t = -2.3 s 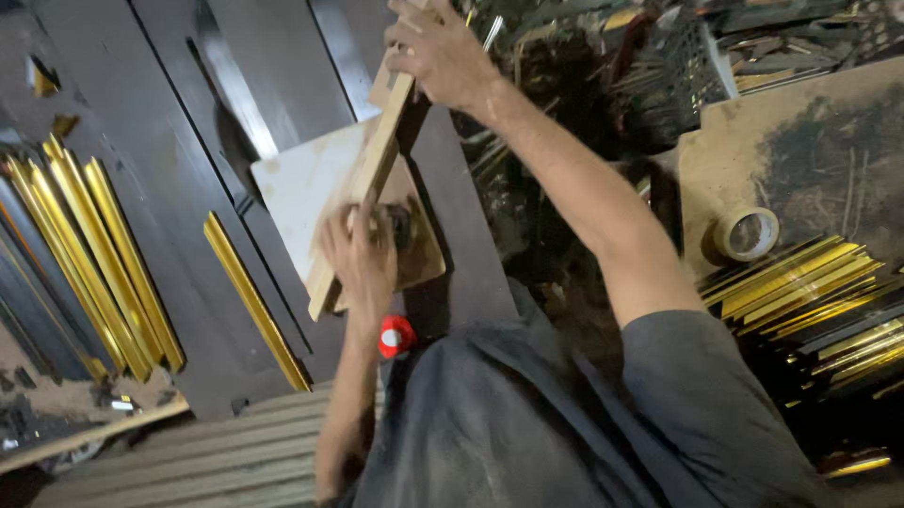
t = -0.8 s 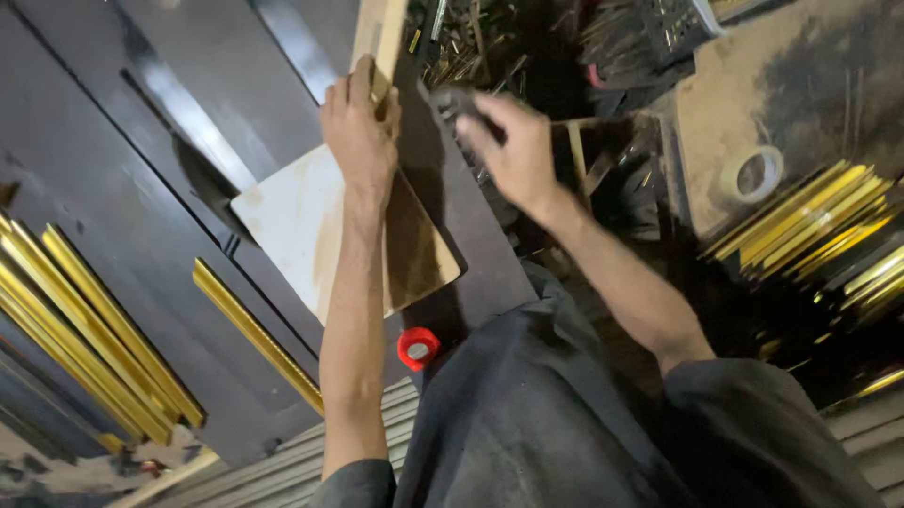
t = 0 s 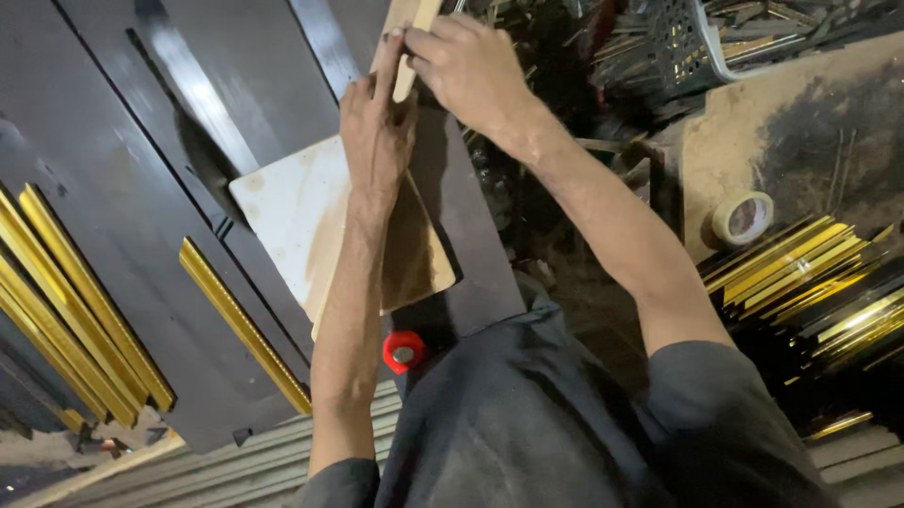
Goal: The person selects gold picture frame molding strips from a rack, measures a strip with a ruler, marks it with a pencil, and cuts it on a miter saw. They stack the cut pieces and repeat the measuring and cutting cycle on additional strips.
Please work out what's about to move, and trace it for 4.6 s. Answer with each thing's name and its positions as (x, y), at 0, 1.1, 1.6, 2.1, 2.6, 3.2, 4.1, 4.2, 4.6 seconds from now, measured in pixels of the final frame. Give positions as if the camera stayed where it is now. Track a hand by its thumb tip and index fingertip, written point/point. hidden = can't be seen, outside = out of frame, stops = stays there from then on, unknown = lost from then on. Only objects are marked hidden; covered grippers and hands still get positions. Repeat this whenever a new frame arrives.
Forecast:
dark metal C-clamp: hidden (428, 42) (414, 55) (420, 45) (409, 63) stops
left hand: (410, 97)/(387, 38) (402, 72)/outside (400, 72)/outside (399, 66)/outside (396, 58)/outside (419, 93)/(381, 18) (412, 89)/(374, 21) (412, 88)/(373, 20) (409, 76)/(367, 9)
right hand: (414, 63)/(413, 39) (466, 44)/(455, 61) (457, 85)/(446, 76) (449, 66)/(446, 49) (427, 63)/(427, 13) (431, 80)/(422, 39) (472, 97)/(470, 94) (468, 95)/(470, 94) (488, 34)/(477, 49)

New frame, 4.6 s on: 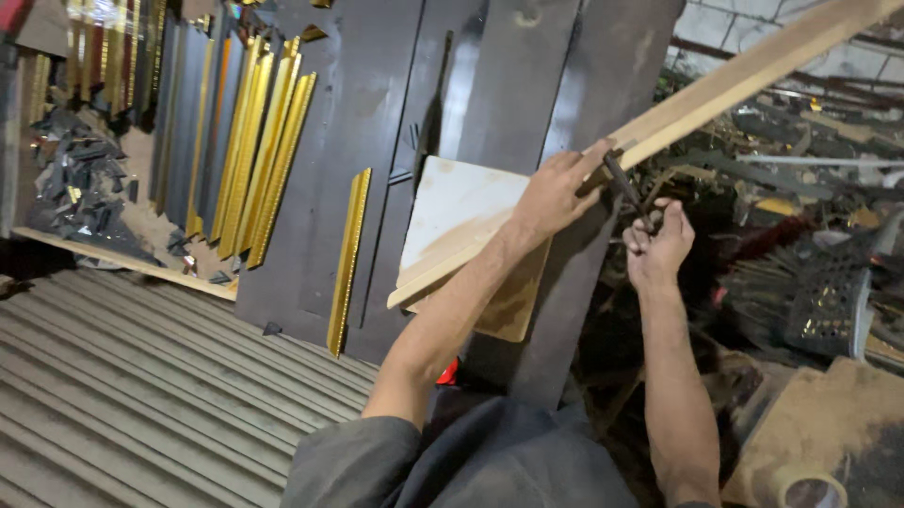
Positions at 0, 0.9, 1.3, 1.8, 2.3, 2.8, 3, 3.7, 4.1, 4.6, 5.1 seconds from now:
red tape measure: (448, 371) (448, 371) (448, 371) (448, 371) (448, 371) (448, 371) (394, 349) (258, 292) (194, 265) (158, 262) (158, 262)
bunch of gold and black molding strips: (233, 148) (233, 148) (233, 148) (233, 148) (233, 148) (233, 148) (233, 148) (233, 148) (233, 148) (240, 158) (280, 172)
left hand: (601, 190)/(611, 133) (598, 181)/(604, 123) (599, 180)/(607, 124) (597, 174)/(607, 121) (609, 168)/(613, 122) (542, 265)/(535, 233) (483, 387)/(497, 354) (457, 380)/(458, 370) (179, 245)/(166, 243) (189, 122)/(180, 128) (247, 151)/(244, 146)
right hand: (677, 201)/(661, 205) (634, 226)/(633, 211) (664, 189)/(645, 202) (665, 186)/(643, 183) (681, 168)/(633, 190) (701, 289)/(661, 273) (673, 383)/(642, 369) (587, 331)/(576, 328) (591, 330)/(599, 336) (583, 335)/(597, 342) (588, 345)/(595, 358)

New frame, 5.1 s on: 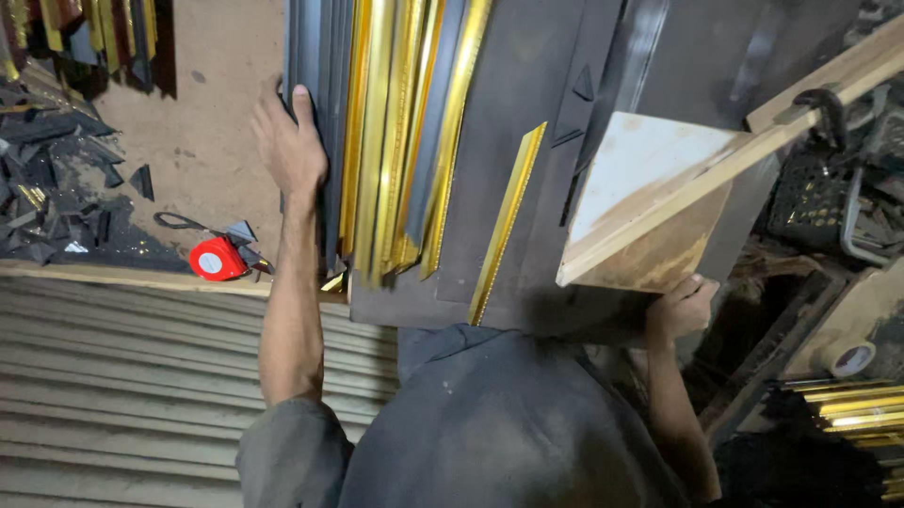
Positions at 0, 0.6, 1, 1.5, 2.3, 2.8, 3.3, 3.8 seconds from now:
wooden miter sled with diagonal fence: (653, 206) (653, 206) (653, 206) (653, 206) (653, 206) (653, 206) (641, 214) (666, 176)
bunch of gold and black molding strips: (381, 127) (405, 137) (432, 149) stops
gold molding strip: (507, 223) (507, 223) (496, 205) (571, 333) stops
gold molding strip: hidden hidden hidden hidden hidden (598, 206) (639, 197) (670, 153)
left hand: (296, 94)/(276, 84) (374, 122)/(344, 91) (477, 224)/(457, 221) (530, 271)/(523, 263) (456, 235)/(438, 218) (553, 241)/(552, 227) (550, 267)/(545, 252) (451, 191)/(435, 179)
right hand: (697, 273)/(695, 282) (679, 263)/(676, 269) (661, 265)/(660, 274) (663, 266)/(661, 274) (677, 276)/(678, 276) (637, 258)/(646, 249) (628, 229)/(629, 198) (647, 173)/(637, 149)

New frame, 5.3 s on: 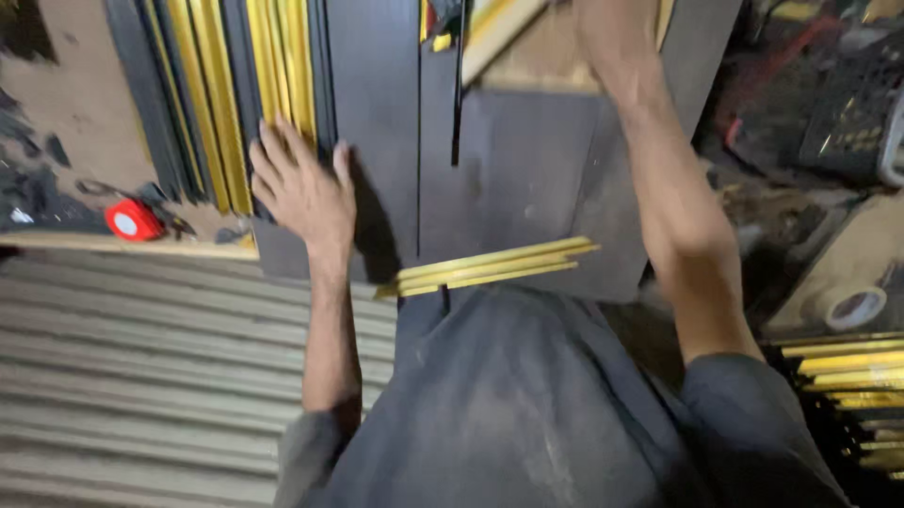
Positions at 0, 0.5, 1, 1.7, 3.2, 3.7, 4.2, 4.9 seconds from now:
wooden miter sled with diagonal fence: hidden (557, 135) (557, 135) hidden (542, 130) (562, 102) (555, 121) (548, 131)
gold molding strip: hidden (513, 203) (495, 259) (495, 259) hidden hidden hidden hidden
gold molding strip: hidden (304, 71) (497, 133) hidden (495, 261) (495, 261) hidden hidden
gold molding strip: hidden hidden hidden hidden (573, 103) (582, 73) (504, 262) (506, 251)
gold molding strip: hidden hidden hidden hidden hidden hidden (354, 85) (571, 105)
left hand: (342, 149)/(294, 122) (301, 143)/(290, 141) (423, 215)/(414, 196) (329, 137)/(279, 110) (475, 184)/(467, 180) (328, 151)/(297, 135) (349, 193)/(318, 180) (465, 188)/(455, 189)

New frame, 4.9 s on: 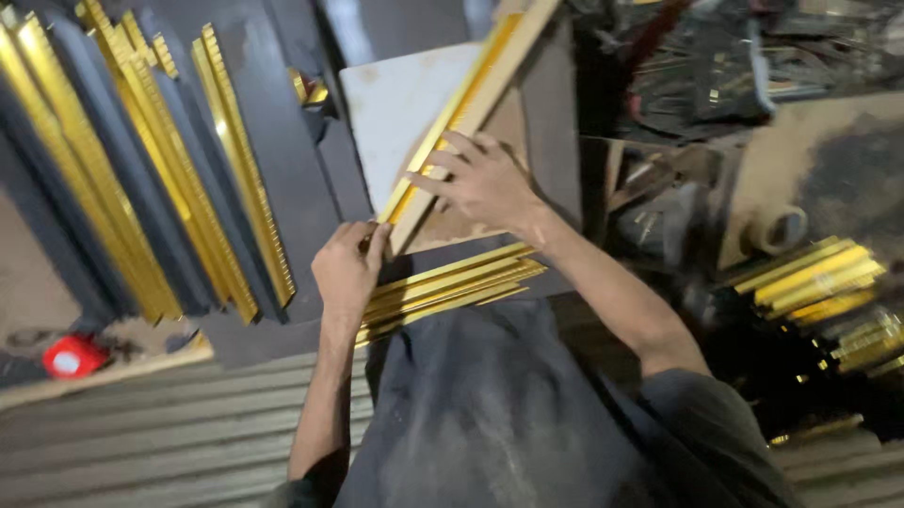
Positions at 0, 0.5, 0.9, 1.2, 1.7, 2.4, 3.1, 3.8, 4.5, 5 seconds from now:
gold molding strip: (449, 124) (448, 111) (449, 269) (448, 269) (448, 269) hidden hidden hidden hidden hidden
gold molding strip: hidden (193, 164) (309, 183) (415, 116) (451, 120) (428, 203) (448, 254) (448, 254) hidden hidden
gold molding strip: hidden hidden hidden hidden hidden (212, 223) (436, 150) (452, 114) (447, 279) (447, 279)
gold molding strip: hidden hidden hidden hidden hidden hidden hidden hidden (425, 139) (448, 122)
left hand: (382, 226)/(374, 229) (232, 226)/(222, 226) (323, 255)/(305, 239) (376, 239)/(367, 225) (369, 225)/(358, 220) (220, 238)/(201, 232) (383, 226)/(375, 222) (248, 233)/(222, 236) (382, 239)/(369, 223) (359, 236)/(351, 233)
right hand: (447, 188)/(423, 168) (448, 147)/(415, 132) (422, 266)/(410, 250) (403, 168)/(403, 157) (438, 172)/(417, 162) (436, 203)/(431, 202) (445, 161)/(437, 123) (443, 159)/(419, 138) (407, 172)/(403, 160) (438, 166)/(410, 159)

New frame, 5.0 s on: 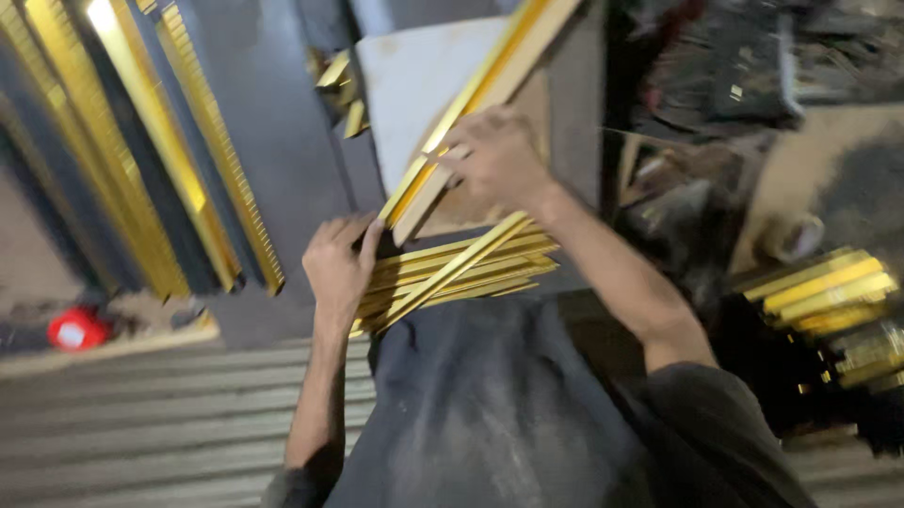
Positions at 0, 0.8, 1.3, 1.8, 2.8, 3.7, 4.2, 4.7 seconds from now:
wooden miter sled with diagonal fence: (455, 135) (462, 134) (462, 134) (454, 137) (465, 128) (457, 134) (457, 117) (457, 124)
gold molding strip: (463, 106) (468, 221) (472, 271) (472, 271) hidden hidden hidden hidden
gold molding strip: hidden (182, 144) (431, 146) (465, 107) (455, 237) (455, 252) (455, 252) hidden
gold molding strip: hidden hidden hidden hidden (119, 170) (460, 113) (452, 115) (448, 248)
left hand: (367, 219)/(359, 216) (237, 235)/(211, 229) (383, 225)/(370, 211) (395, 215)/(384, 215) (196, 233)/(147, 231) (363, 214)/(358, 210) (300, 253)/(270, 239) (407, 304)/(402, 248)
right hand: (450, 151)/(422, 143) (434, 229)/(431, 228) (434, 117)/(437, 110) (461, 167)/(449, 144) (437, 236)/(434, 235) (452, 155)/(430, 140) (458, 138)/(446, 111) (444, 258)/(443, 236)

